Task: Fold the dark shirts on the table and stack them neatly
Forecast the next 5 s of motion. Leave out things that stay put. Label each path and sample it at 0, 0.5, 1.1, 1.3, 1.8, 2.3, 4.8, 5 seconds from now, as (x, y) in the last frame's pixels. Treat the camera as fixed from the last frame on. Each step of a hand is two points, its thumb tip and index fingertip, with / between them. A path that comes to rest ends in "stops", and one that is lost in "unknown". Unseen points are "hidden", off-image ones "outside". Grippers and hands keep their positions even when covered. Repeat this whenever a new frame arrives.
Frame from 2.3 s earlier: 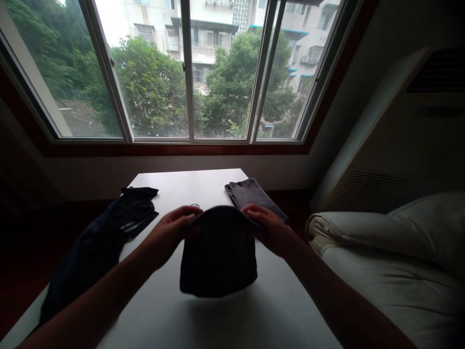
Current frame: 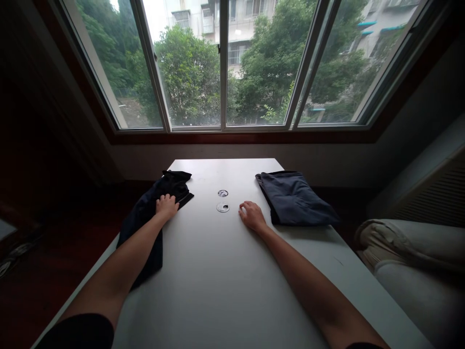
black polo shirt with striped sleeve: (161, 202) (174, 203) (214, 230) (218, 247) (218, 242) (211, 241) hidden (222, 187)
left hand: (178, 203)/(175, 202) (204, 213)/(205, 214) (243, 246)/(246, 247) (211, 209)/(212, 209) (208, 198)/(207, 193) (188, 206)/(189, 202) unknown
right hand: (241, 210)/(241, 208) (243, 212)/(242, 210) (247, 210)/(243, 207) (243, 214)/(250, 216) (240, 214)/(240, 213) (239, 223)/(242, 218) unknown

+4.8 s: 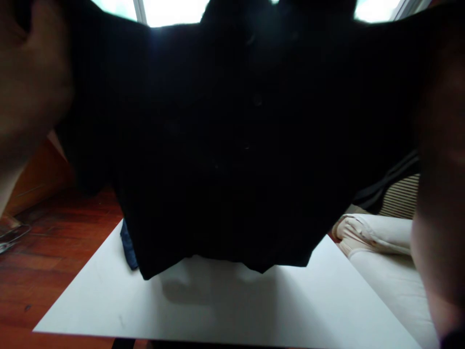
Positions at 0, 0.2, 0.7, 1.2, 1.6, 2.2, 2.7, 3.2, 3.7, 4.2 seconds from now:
black polo shirt with striped sleeve: hidden (230, 174) (224, 207) (221, 228) (217, 236) (219, 234) (220, 237) (219, 232) (219, 229) (219, 220)

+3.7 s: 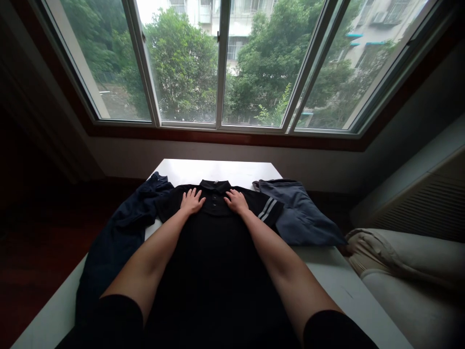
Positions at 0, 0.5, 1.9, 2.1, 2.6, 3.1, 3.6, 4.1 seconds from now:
left hand: (205, 198)/(202, 191) (196, 316)/(213, 282) outside/(289, 329) outside outside (189, 212)/(189, 206) (164, 202)/(162, 202) (152, 200)/(148, 198)
right hand: (225, 197)/(226, 193) (242, 313)/(231, 286) (273, 208)/(276, 206) (278, 204)/(280, 203) (272, 200)/(273, 198) (271, 205)/(276, 197) stops

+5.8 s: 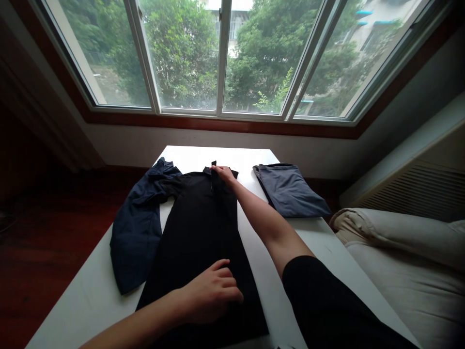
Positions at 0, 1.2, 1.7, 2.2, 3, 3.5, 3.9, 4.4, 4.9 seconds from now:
black polo shirt with striped sleeve: (203, 244) (201, 234) (199, 237) (198, 239) (204, 238) stops
left hand: (225, 306)/(241, 306) (228, 318)/(232, 314) (227, 338)/(222, 309) (236, 295)/(238, 290) (253, 324)/(251, 314) (260, 335)/(252, 325) (246, 298)/(252, 287) (250, 314)/(261, 302) (234, 280)/(243, 283)
right hand: (212, 167)/(210, 172) (239, 170)/(237, 169) (237, 174)/(239, 174) (236, 183)/(237, 183) (236, 177)/(240, 179) (236, 173)/(237, 173) (230, 174)/(231, 172) (215, 182)/(217, 175) (208, 183)/(211, 178)

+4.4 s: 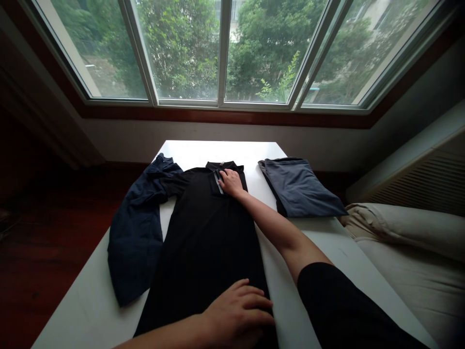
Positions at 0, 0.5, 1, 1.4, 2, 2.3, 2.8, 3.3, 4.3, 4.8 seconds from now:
left hand: (263, 337)/(276, 322) (244, 296)/(255, 301) (245, 300)/(256, 304) (247, 300)/(257, 305) (247, 301)/(258, 306) (247, 302)/(258, 307) stops
right hand: (219, 181)/(220, 172) (211, 181)/(214, 175) (228, 174)/(230, 173) (224, 172)/(230, 174) (234, 178)/(232, 177) (237, 178)/(235, 178) (243, 180)/(238, 179) (234, 184)/(233, 179) (236, 182)/(232, 180) (238, 183)/(238, 181)

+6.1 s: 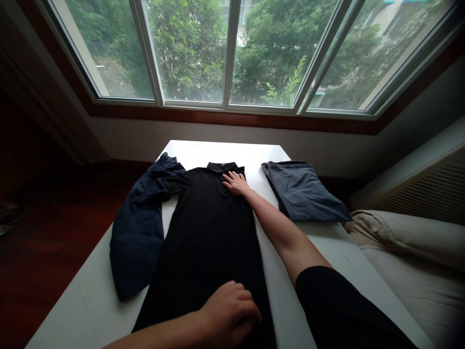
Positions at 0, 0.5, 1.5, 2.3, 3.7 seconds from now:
left hand: (252, 325)/(258, 325) (251, 327)/(258, 325) (252, 327)/(257, 323) outside/(279, 338) outside
right hand: (223, 183)/(224, 175) (237, 175)/(236, 170) (240, 177)/(241, 171) (252, 195)/(253, 188) unknown

